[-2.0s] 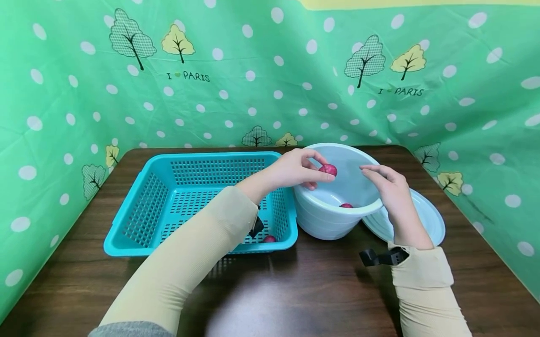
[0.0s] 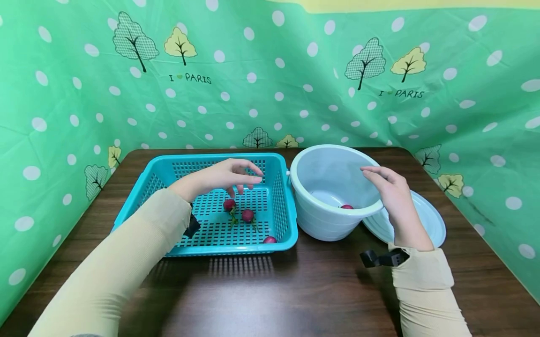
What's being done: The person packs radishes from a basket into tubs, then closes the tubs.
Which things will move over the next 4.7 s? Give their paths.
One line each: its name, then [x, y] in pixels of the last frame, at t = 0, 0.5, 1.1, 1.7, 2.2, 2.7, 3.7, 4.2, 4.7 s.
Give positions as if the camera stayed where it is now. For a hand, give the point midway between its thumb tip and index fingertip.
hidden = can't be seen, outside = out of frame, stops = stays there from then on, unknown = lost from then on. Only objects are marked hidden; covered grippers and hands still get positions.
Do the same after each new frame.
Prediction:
red radish with stem: [229, 205] [229, 205] [228, 207] [228, 207] [231, 201] [238, 183] [258, 172] [276, 176] [303, 170]
left hand: [268, 178] [251, 192] [244, 203] [243, 203] [243, 206] [250, 188] [271, 177] [290, 181] [319, 176]

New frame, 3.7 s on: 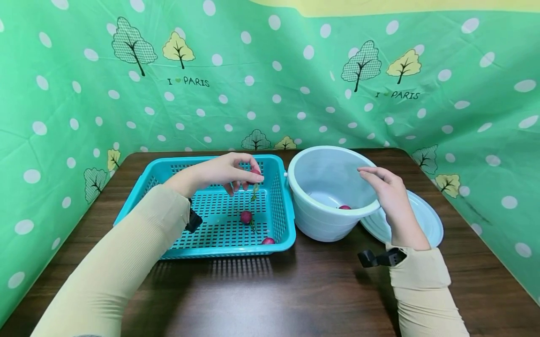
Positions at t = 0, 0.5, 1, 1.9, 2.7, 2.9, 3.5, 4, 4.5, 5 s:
red radish with stem: [256, 173] [273, 177] [299, 171] [334, 165] [335, 175] [334, 173] [334, 196] hidden hidden hidden
left hand: [268, 178] [287, 182] [315, 177] [350, 168] [350, 176] [349, 176] [348, 175] [348, 175] [350, 165] [336, 167]

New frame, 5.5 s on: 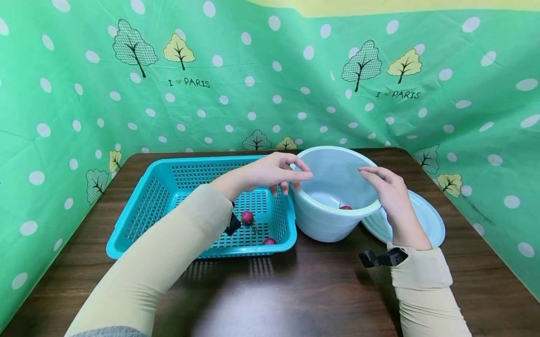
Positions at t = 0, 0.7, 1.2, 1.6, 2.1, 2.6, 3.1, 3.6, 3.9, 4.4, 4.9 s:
left hand: [318, 176] [303, 178] [299, 180] [292, 184] [281, 194] [270, 210] [265, 217] [263, 219] [257, 216] [257, 220] [259, 222]

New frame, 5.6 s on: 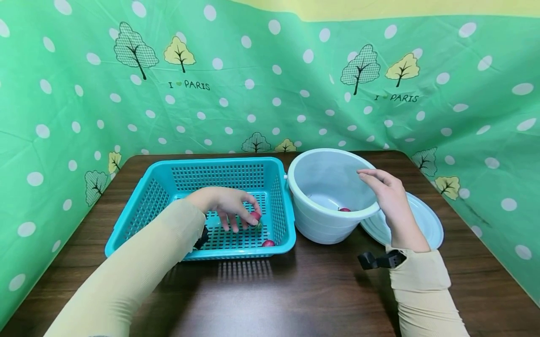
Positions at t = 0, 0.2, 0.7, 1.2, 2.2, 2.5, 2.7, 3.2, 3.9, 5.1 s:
red radish with stem: [255, 216] [256, 214] [261, 216] [266, 200] [291, 171] [299, 168] [306, 168] [320, 173] [329, 177] hidden
left hand: [266, 222] [269, 218] [274, 220] [279, 202] [305, 172] [315, 168] [321, 167] [337, 172] [343, 177] [344, 180]

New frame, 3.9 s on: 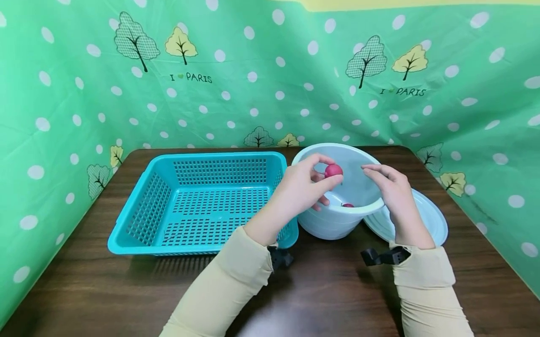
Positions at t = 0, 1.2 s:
right hand: [375, 167] [409, 151]

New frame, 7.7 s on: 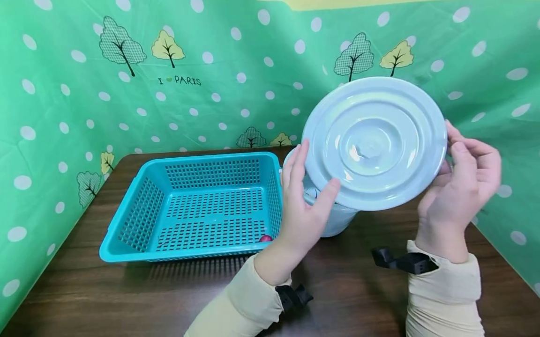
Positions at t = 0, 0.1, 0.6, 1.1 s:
pale blue round lid: [374, 143] [367, 142] [344, 147] [341, 157]
left hand: [332, 160] [323, 156] [302, 150] [305, 152]
right hand: [471, 140] [457, 139] [420, 138] [408, 144]

